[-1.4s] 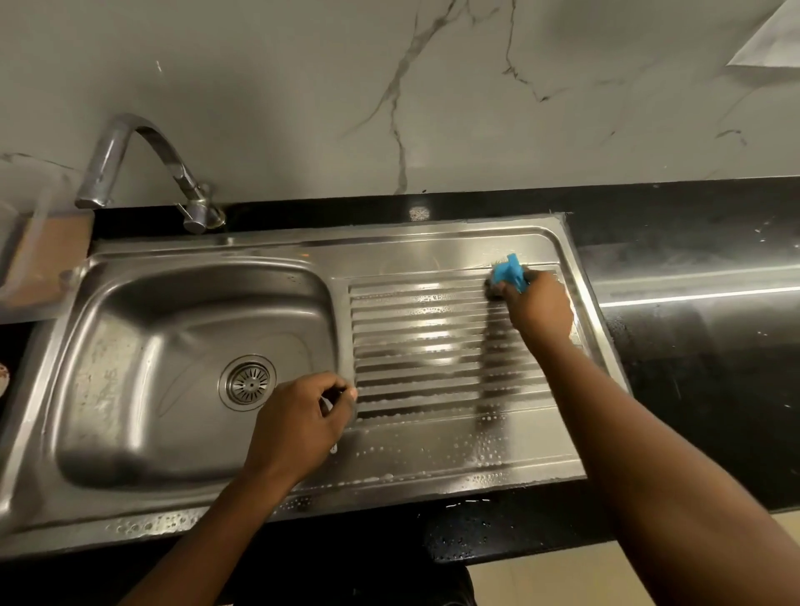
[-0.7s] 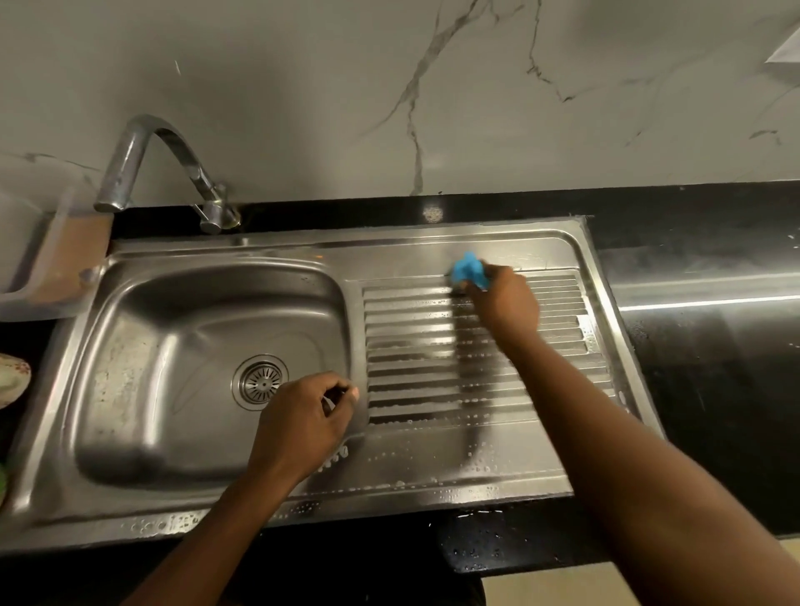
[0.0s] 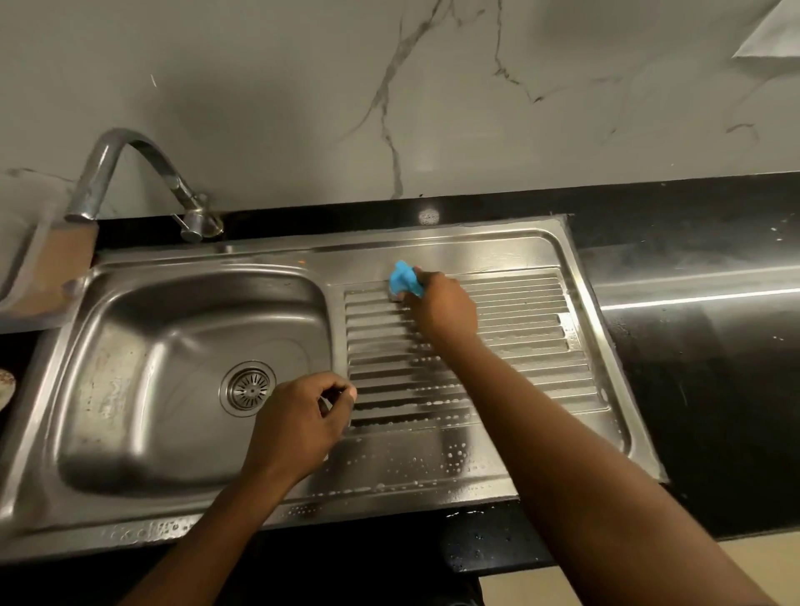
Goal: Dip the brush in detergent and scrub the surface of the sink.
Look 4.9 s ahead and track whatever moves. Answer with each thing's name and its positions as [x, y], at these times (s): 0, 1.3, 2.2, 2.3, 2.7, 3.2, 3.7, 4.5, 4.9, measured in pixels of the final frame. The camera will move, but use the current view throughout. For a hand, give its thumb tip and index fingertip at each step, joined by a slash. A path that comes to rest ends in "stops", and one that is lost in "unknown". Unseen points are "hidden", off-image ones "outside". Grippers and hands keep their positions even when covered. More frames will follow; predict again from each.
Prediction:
blue scrub brush: [404, 280] [507, 319] [433, 269] [481, 263] [504, 241] [368, 270] [397, 245] [549, 241] [554, 259]
left hand: [353, 389]/[358, 393] [369, 400]/[372, 404] [365, 393]/[367, 397] [366, 393]/[368, 398] [353, 390]/[357, 394] [348, 385]/[349, 390] [330, 386]/[332, 393] [353, 383]/[355, 385] [348, 386]/[349, 391]
right hand: [402, 289]/[417, 272] [502, 329]/[518, 309] [429, 281]/[444, 266] [479, 272]/[491, 271] [496, 248]/[509, 246] [370, 281]/[378, 259] [392, 255]/[404, 246] [536, 247]/[559, 245] [545, 266]/[562, 262]

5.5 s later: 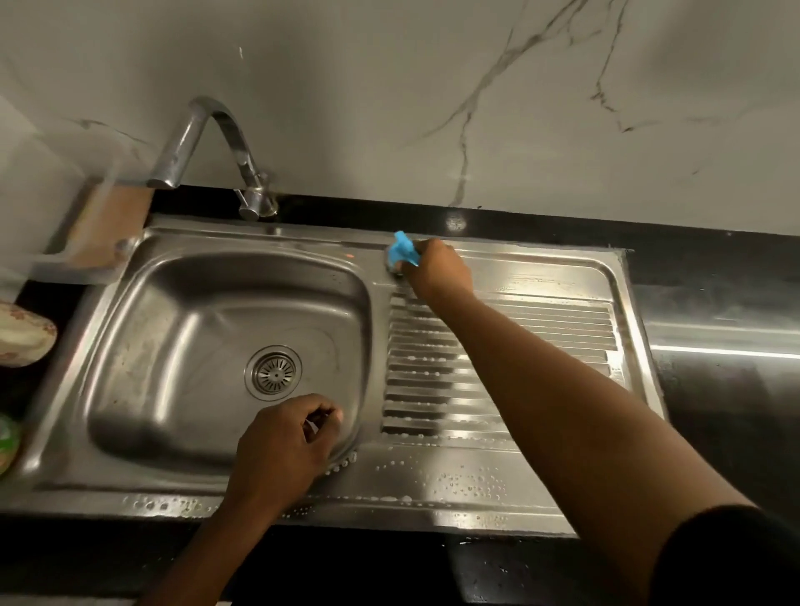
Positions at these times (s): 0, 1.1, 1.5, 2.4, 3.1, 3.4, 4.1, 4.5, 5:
blue scrub brush: [402, 251] [385, 312] [594, 332] [613, 358] [635, 389] [625, 328] [632, 354] [447, 334] [481, 393]
left hand: [338, 414]/[338, 420] [337, 417]/[334, 425] [364, 413]/[361, 423] [382, 424]/[380, 434] [395, 440]/[396, 445] [400, 432]/[401, 437] [413, 431]/[415, 440] [383, 455]/[383, 464] [353, 465]/[349, 474]
right hand: [398, 261]/[414, 249] [385, 321]/[401, 296] [585, 338]/[604, 335] [605, 366]/[624, 365] [627, 396]/[646, 387] [615, 333]/[628, 330] [624, 361]/[640, 353] [441, 345]/[452, 324] [469, 403]/[492, 371]

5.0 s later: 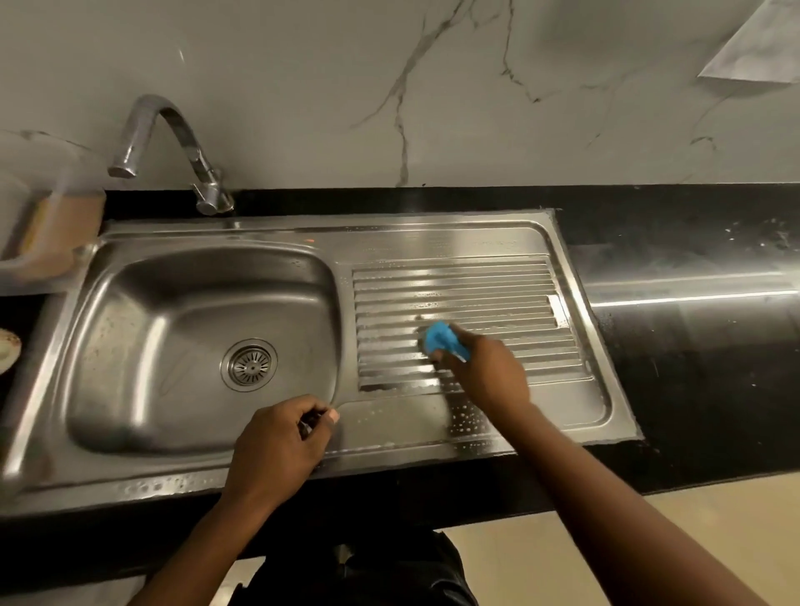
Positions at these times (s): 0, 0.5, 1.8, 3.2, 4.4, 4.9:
blue scrub brush: [442, 340] [341, 394] [348, 338] [287, 227] [229, 237] [247, 233]
left hand: [335, 411]/[333, 420] [284, 439]/[282, 450] [190, 441]/[188, 450] [158, 405]/[158, 408] [105, 359]/[107, 364] [69, 363]/[72, 368]
right hand: [433, 349]/[450, 321] [334, 405]/[355, 368] [339, 347]/[360, 317] [280, 236]/[297, 237] [223, 245]/[244, 232] [235, 239]/[262, 233]

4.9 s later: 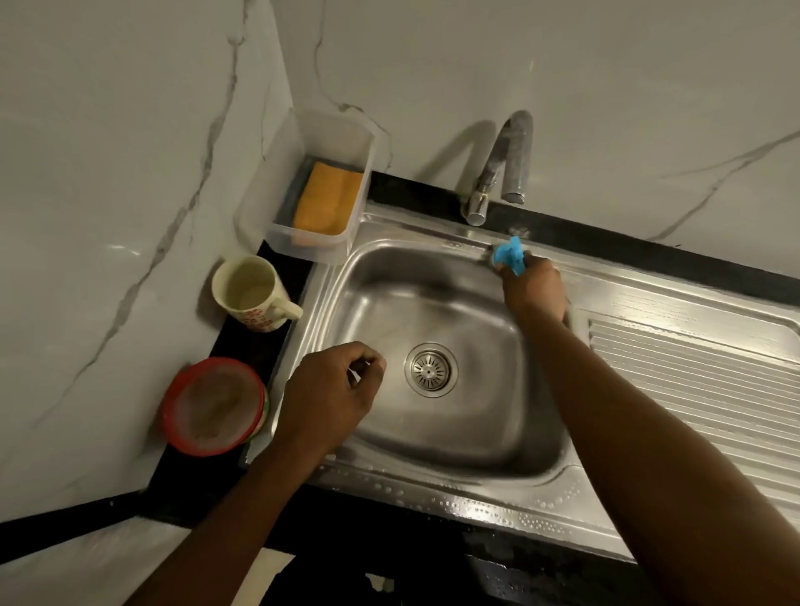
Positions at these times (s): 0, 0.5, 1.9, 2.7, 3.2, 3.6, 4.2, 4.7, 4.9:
blue scrub brush: [509, 256] [436, 239] [379, 221] [357, 272] [343, 305] [343, 298] [312, 368] [316, 432] [290, 419]
left hand: [381, 360]/[383, 365] [365, 357]/[367, 361] [337, 237]/[336, 227] [314, 270]/[309, 258] [256, 274]/[263, 271] [259, 284]/[263, 284] [247, 313]/[248, 307] [230, 349]/[234, 344] [227, 353]/[230, 346]
right hand: [501, 260]/[518, 258] [430, 250]/[446, 236] [374, 232]/[392, 220] [349, 279]/[367, 267] [334, 314]/[354, 299] [332, 305]/[353, 295] [306, 381]/[324, 340] [316, 441]/[321, 401] [289, 435]/[298, 397]

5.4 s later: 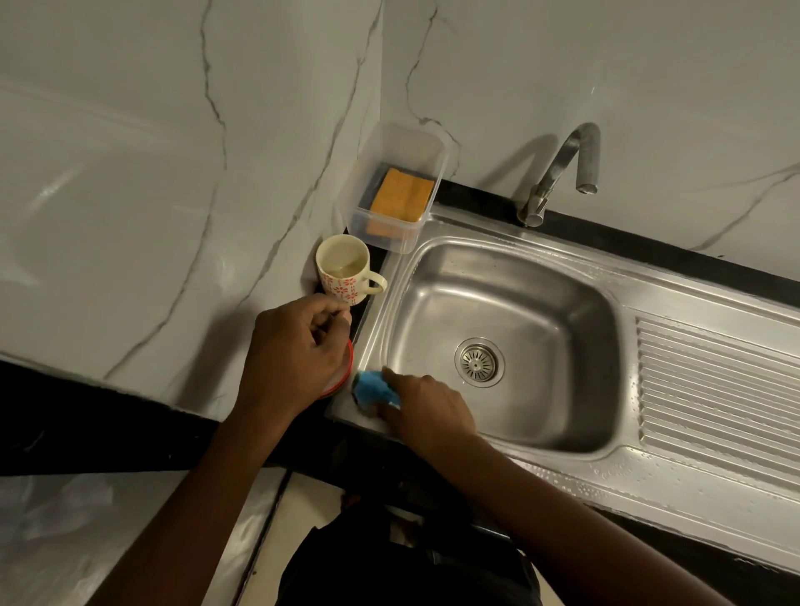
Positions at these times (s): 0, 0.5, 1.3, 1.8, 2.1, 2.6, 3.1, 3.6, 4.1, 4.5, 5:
blue scrub brush: [374, 390] [390, 343] [312, 356] [409, 337] [465, 315] [461, 238] [426, 250] [428, 239] [422, 278] [441, 266] [433, 284]
clear plastic container with orange sponge: [396, 189] [396, 189] [396, 189] [396, 189] [396, 189] [400, 179] [403, 153] [404, 157] [403, 179] [400, 180] [400, 186]
left hand: [345, 314]/[348, 308] [319, 333]/[325, 332] [282, 374]/[290, 366] [344, 345]/[351, 345] [429, 288]/[431, 274] [418, 227]/[409, 229] [428, 197]/[414, 200] [429, 200]/[414, 205] [428, 220]/[413, 224] [425, 227]/[407, 230] [426, 238]/[426, 213]
right hand: [376, 401]/[379, 369] [394, 349]/[396, 329] [319, 359]/[320, 336] [414, 344]/[412, 325] [466, 323]/[463, 310] [465, 238]/[468, 233] [429, 253]/[435, 232] [433, 242]/[439, 225] [419, 280]/[421, 277] [437, 264]/[428, 278] [428, 284]/[426, 295]

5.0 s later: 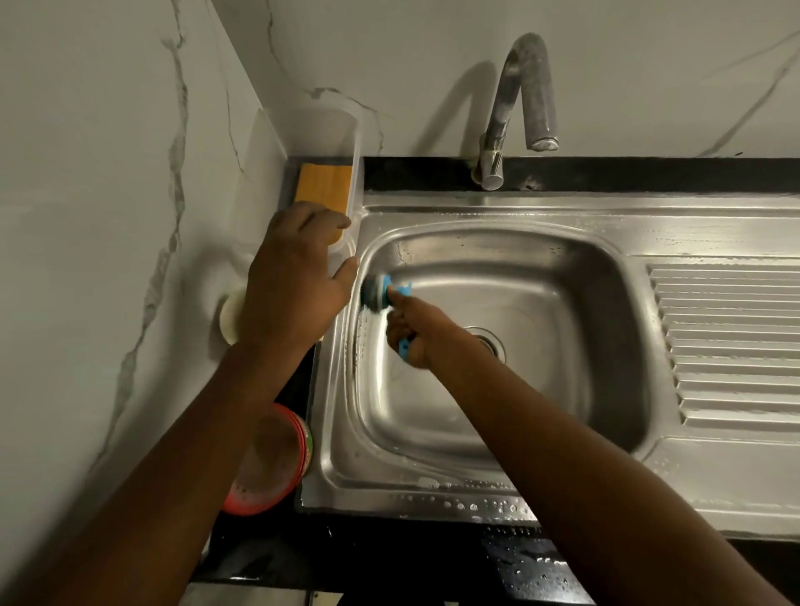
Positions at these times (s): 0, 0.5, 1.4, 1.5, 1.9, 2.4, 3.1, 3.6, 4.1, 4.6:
blue scrub brush: [390, 295] [391, 301] [388, 372] [389, 327] [392, 394] [395, 420] [380, 352] [399, 421] [412, 431] [424, 435]
left hand: [350, 260]/[340, 226] [357, 286]/[352, 274] [359, 307]/[361, 297] [361, 309]/[362, 300] [347, 331]/[352, 318] [334, 342]/[341, 325] [339, 369]/[350, 352] [341, 369]/[350, 355] [346, 398]/[358, 380] [359, 399]/[370, 382]
right hand: [385, 295]/[385, 312] [386, 300]/[388, 315] [386, 367]/[394, 381] [385, 322]/[390, 338] [387, 396]/[401, 409] [395, 413]/[411, 424] [387, 353]/[372, 361] [399, 410]/[408, 422] [406, 416]/[424, 424] [415, 418]/[434, 426]

